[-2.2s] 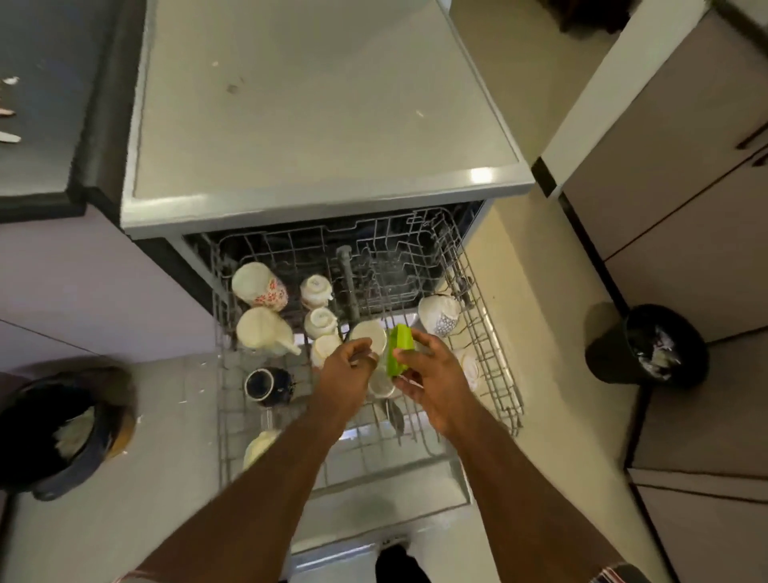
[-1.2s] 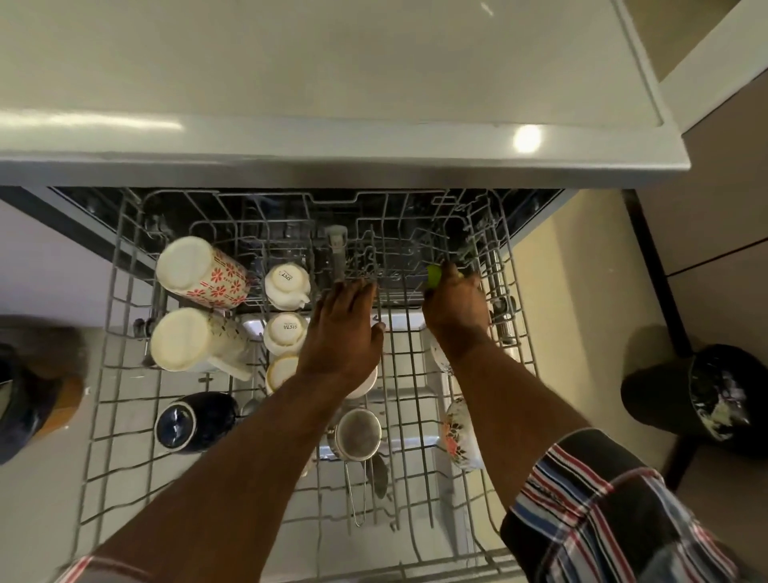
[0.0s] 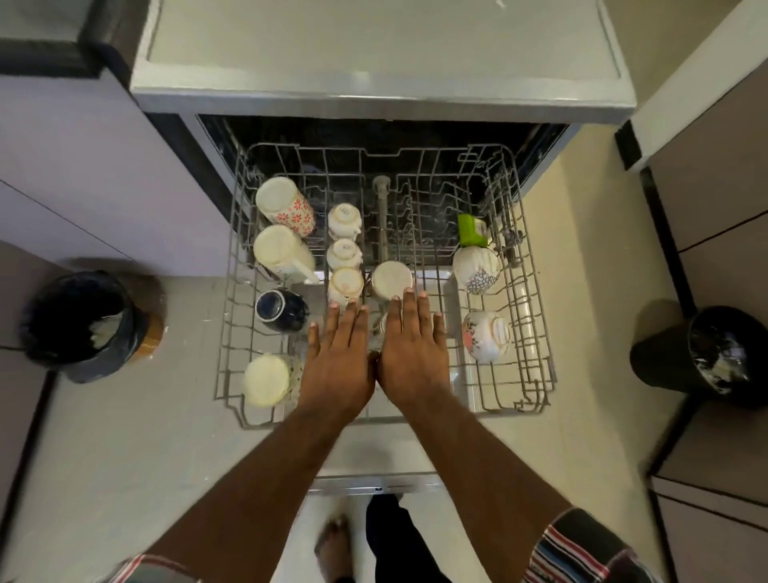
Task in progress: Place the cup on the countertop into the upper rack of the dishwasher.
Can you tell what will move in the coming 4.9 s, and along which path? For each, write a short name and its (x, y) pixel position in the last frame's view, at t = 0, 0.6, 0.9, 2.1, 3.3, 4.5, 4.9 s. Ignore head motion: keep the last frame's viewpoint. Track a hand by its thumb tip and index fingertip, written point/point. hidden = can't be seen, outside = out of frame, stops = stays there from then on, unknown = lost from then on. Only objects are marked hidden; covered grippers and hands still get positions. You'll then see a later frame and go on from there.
upper dishwasher rack: (383, 282) (383, 282) (383, 282) (375, 238) (374, 170) (371, 164) (369, 156)
left hand: (376, 349)/(358, 300) (332, 470)/(322, 440) (282, 438)/(318, 431) (304, 363)/(316, 358) (314, 237)/(320, 232) (314, 182)/(321, 177) (319, 232)/(324, 226)
right hand: (373, 349)/(399, 293) (384, 462)/(399, 443) (416, 439)/(399, 429) (397, 352)/(394, 353) (392, 229)/(389, 233) (391, 182)/(389, 185) (390, 222)/(387, 221)

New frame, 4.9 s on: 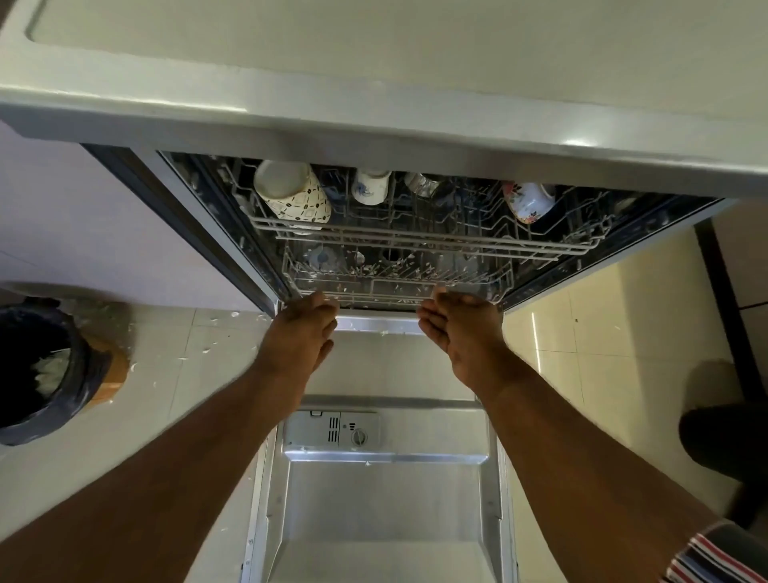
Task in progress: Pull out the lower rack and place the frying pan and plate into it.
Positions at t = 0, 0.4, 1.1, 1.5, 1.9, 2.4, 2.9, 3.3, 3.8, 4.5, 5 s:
lower dishwasher rack: (394, 276) (394, 276) (393, 286) (395, 324) (394, 360) (391, 418) (390, 440) stops
left hand: (334, 309)/(341, 299) (377, 307)/(365, 285) (373, 332)/(370, 294) (365, 398)/(375, 376) (356, 478)/(373, 454) (352, 558)/(369, 528) outside/(363, 569) outside/(363, 578) outside/(352, 579) outside outside
right hand: (435, 294)/(431, 292) (401, 300)/(404, 280) (403, 333)/(399, 308) (401, 403)/(395, 380) (398, 484)/(392, 459) (394, 565)/(390, 531) outside/(397, 567) outside/(397, 573) outside/(396, 573) outside outside

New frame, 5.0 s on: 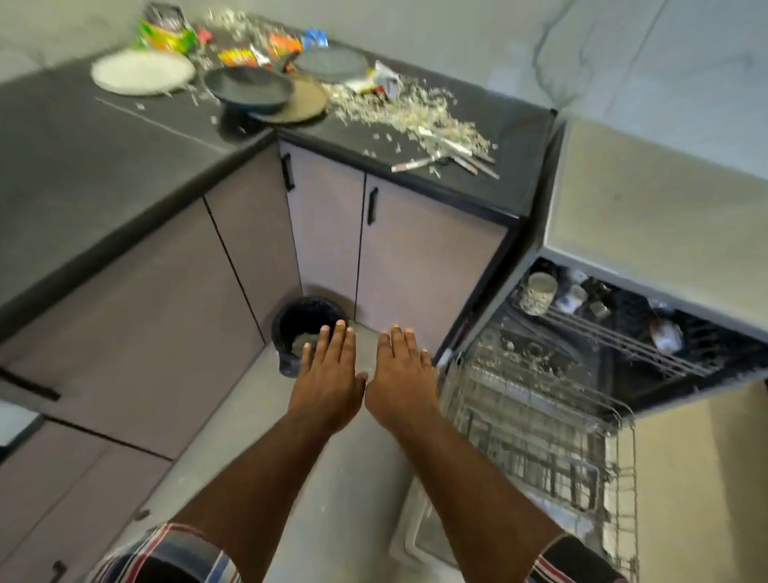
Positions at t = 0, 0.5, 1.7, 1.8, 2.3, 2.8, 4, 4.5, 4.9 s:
teal frying pan with black interior: (248, 88) (248, 88) (248, 88) (248, 88) (248, 88) (231, 92) (276, 31) (319, 80) (370, 115)
left hand: (366, 367)/(346, 323) (322, 177)/(298, 131) (373, 114)/(364, 90) (360, 109)/(350, 84) (269, 88)/(258, 72) (263, 75)/(256, 65) (276, 59)/(262, 51) (297, 97)/(291, 92) (347, 141)/(345, 140)
right hand: (367, 368)/(386, 325) (325, 178)/(340, 133) (369, 117)/(387, 104) (362, 111)/(378, 96) (282, 82)/(289, 78) (293, 66)/(292, 65) (316, 66)/(315, 71) (344, 102)/(349, 89) (392, 146)/(402, 136)

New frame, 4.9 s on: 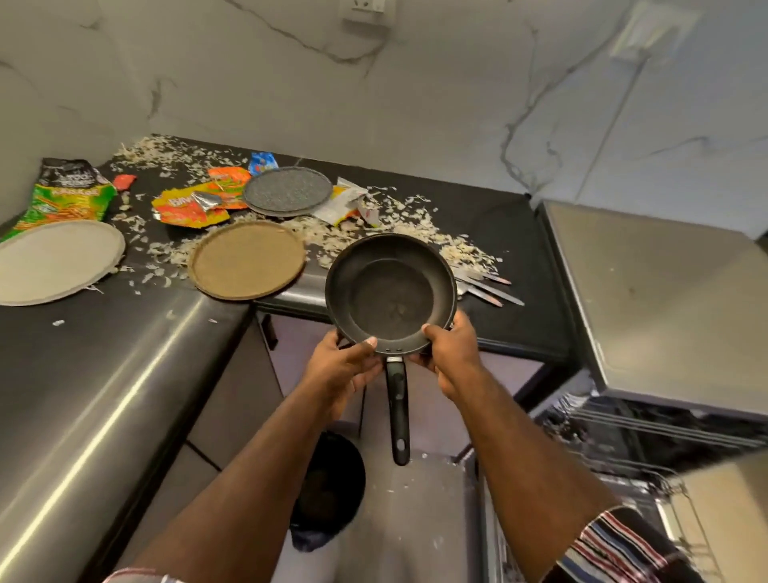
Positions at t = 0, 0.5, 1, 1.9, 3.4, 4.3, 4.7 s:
teal frying pan with black interior: (390, 293) (536, 405) (626, 568) outside outside outside outside
left hand: (377, 342)/(365, 330) (550, 533)/(537, 501) outside outside outside outside outside
right hand: (426, 328)/(433, 310) (575, 451)/(571, 433) outside outside outside outside outside

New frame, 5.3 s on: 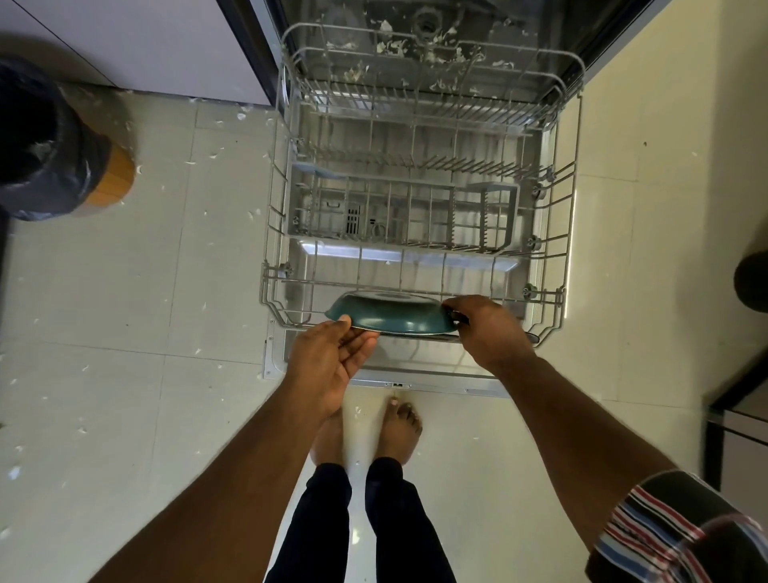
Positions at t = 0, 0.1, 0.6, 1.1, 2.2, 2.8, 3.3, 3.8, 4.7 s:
teal frying pan with black interior: (391, 314) (392, 314) (399, 310) (384, 308) (394, 288) (391, 297) (389, 297) (384, 296) outside
left hand: (351, 320)/(361, 319) (355, 320)/(364, 320) (368, 316)/(371, 318) (332, 311)/(335, 307) (343, 291)/(341, 282) (355, 308)/(345, 296) (355, 315)/(342, 290) (356, 316)/(332, 281) outside
right hand: (468, 325)/(443, 303) (468, 325)/(443, 305) (464, 317)/(449, 299) (460, 321)/(441, 294) (466, 298)/(451, 268) (469, 307)/(450, 272) (471, 308)/(451, 278) (438, 304)/(437, 265) outside

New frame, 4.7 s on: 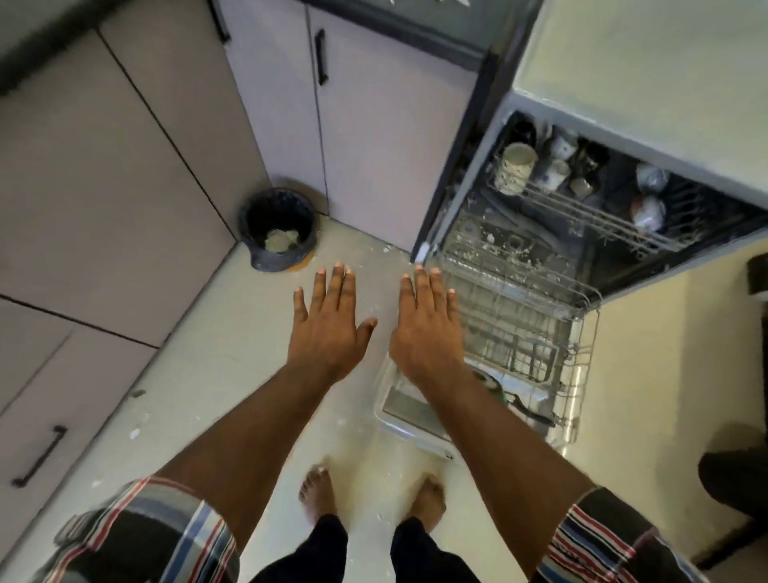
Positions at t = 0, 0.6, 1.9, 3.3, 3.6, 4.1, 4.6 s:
left hand: (374, 312)/(346, 268) (206, 112)/(155, 52) outside outside outside outside outside
right hand: (397, 317)/(411, 270) (226, 105)/(223, 34) outside outside outside outside outside

